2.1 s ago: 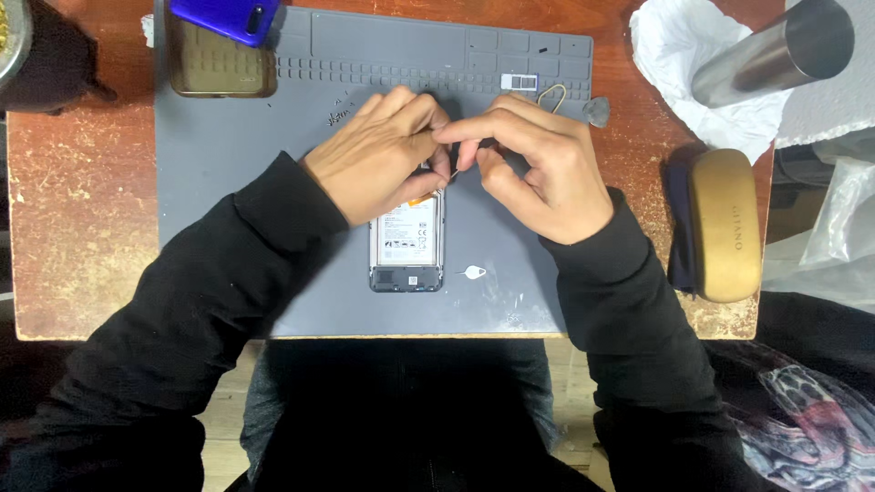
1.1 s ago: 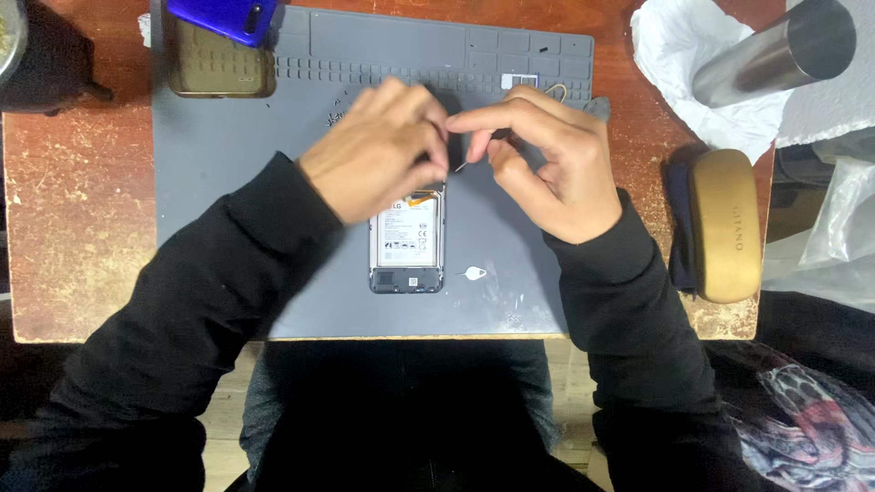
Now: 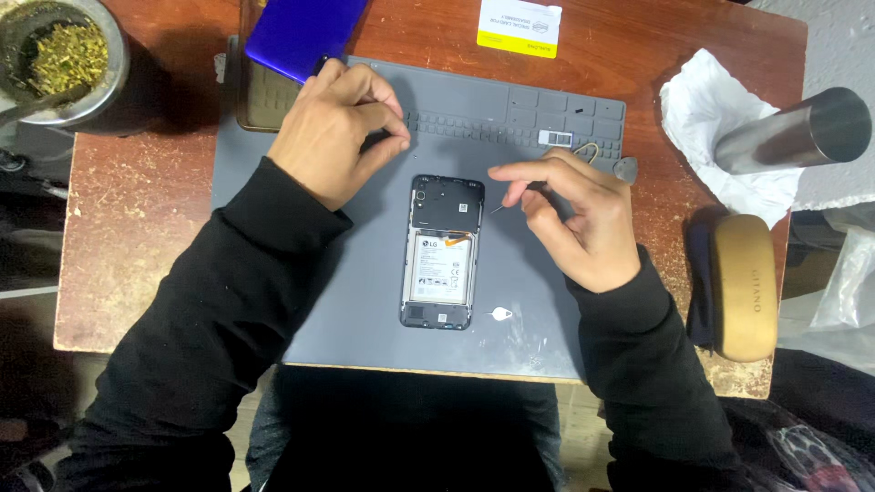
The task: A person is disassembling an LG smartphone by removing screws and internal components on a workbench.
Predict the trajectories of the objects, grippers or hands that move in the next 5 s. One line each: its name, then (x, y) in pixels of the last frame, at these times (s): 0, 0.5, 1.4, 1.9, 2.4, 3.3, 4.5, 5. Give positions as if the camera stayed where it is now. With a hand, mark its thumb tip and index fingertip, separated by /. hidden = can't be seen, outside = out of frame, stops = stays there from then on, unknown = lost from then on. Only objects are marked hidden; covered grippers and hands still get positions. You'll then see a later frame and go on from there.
small black screwdriver: (524, 191) (527, 179) (497, 166) (496, 168) (498, 172) (496, 171) (506, 179) (504, 181)
black plastic motherboard cover: (446, 204) (446, 204) (446, 205) (447, 205) (446, 204) (447, 205) (439, 185) (397, 119)
left hand: (406, 136)/(399, 140) (407, 147)/(391, 139) (440, 221)/(441, 179) (441, 230)/(441, 179) (421, 228)/(432, 183) (419, 217)/(432, 178) (422, 171)/(434, 150) (376, 112)/(392, 85)
right hand: (535, 186)/(496, 180) (525, 174)/(502, 165) (478, 207)/(471, 180) (466, 227)/(465, 182) (476, 231)/(467, 186) (476, 229)/(466, 183) (486, 187)/(485, 162) (485, 181)/(483, 165)

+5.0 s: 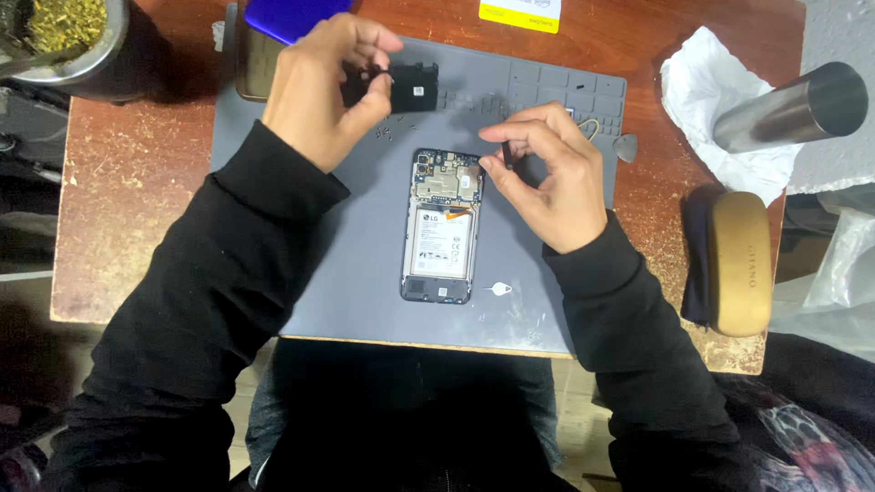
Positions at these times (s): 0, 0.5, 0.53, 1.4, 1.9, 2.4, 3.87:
small black screwdriver: (506, 152) (510, 153) (509, 153) (509, 156) (510, 155) (515, 153) (545, 235)
black plastic motherboard cover: (399, 87) (391, 90) (390, 91) (392, 113) (395, 103) (416, 82) (516, 204)
left hand: (378, 80)/(395, 53) (367, 81)/(388, 72) (365, 84)/(388, 74) (357, 115)/(379, 107) (361, 101)/(383, 99) (391, 78)/(387, 65) (429, 108)/(431, 106)
right hand: (487, 152)/(486, 136) (491, 151)/(489, 139) (491, 152)/(489, 140) (489, 154)/(486, 143) (489, 154)/(488, 143) (492, 149)/(492, 140) (532, 225)/(531, 244)

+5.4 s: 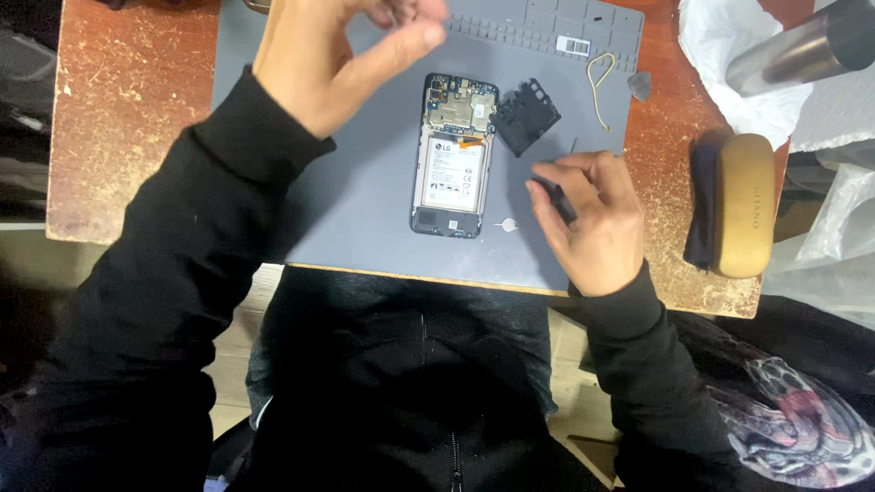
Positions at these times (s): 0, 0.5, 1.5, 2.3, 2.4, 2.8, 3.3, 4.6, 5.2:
small black screwdriver: (561, 197) (545, 192) hidden (531, 145) stops
narrow black phone speaker module: (446, 223) (446, 223) (446, 223) (446, 223) (446, 223) (446, 223) (446, 223) (444, 217) (375, 199)
silver SIM ejector tool: (507, 225) (507, 225) (507, 225) (507, 225) (506, 226) (504, 229) (470, 239) (457, 235) (497, 220)
left hand: (437, 31)/(429, 31) (389, 60)/(385, 57) (398, 160)/(397, 146) (397, 159)/(396, 145) (397, 159)/(395, 146) (398, 159)/(395, 145) (399, 168)/(396, 151) (436, 236)/(440, 206) (372, 208)/(369, 199)
right hand: (537, 178)/(541, 170) (523, 176)/(521, 162) (502, 141)/(526, 134) (525, 198)/(517, 180) (512, 221)/(514, 196) (506, 233)/(514, 229) (468, 248)/(468, 245) (461, 244)/(462, 240) (506, 229)/(504, 228)

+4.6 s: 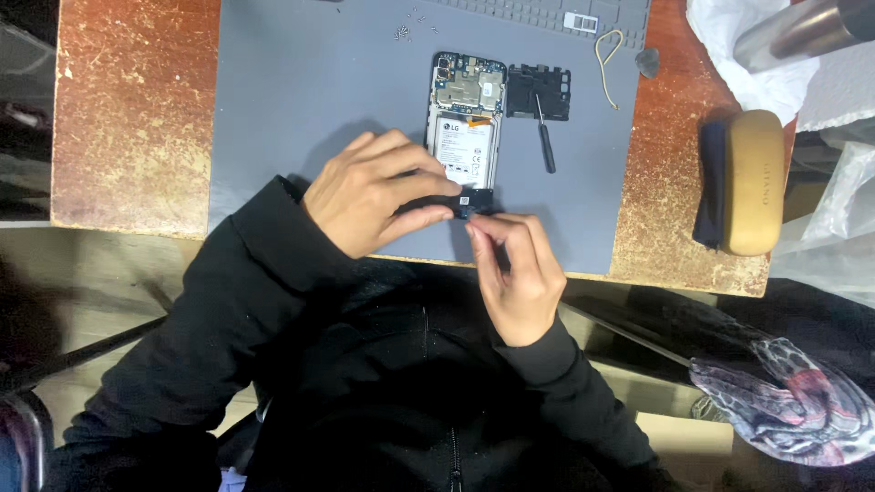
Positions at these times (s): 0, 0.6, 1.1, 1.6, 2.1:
narrow black phone speaker module: (457, 201) (386, 184) (389, 191) stops
silver SIM ejector tool: (469, 220) (507, 205) stops
left hand: (451, 218)/(454, 188) (386, 191)/(383, 182) (382, 173)/(378, 177) (380, 294)/(372, 289) (381, 270)/(364, 236)
right hand: (477, 226)/(478, 222) (520, 211)/(519, 209) (514, 196)/(511, 196) (509, 296)/(507, 290) (471, 283)/(493, 259)

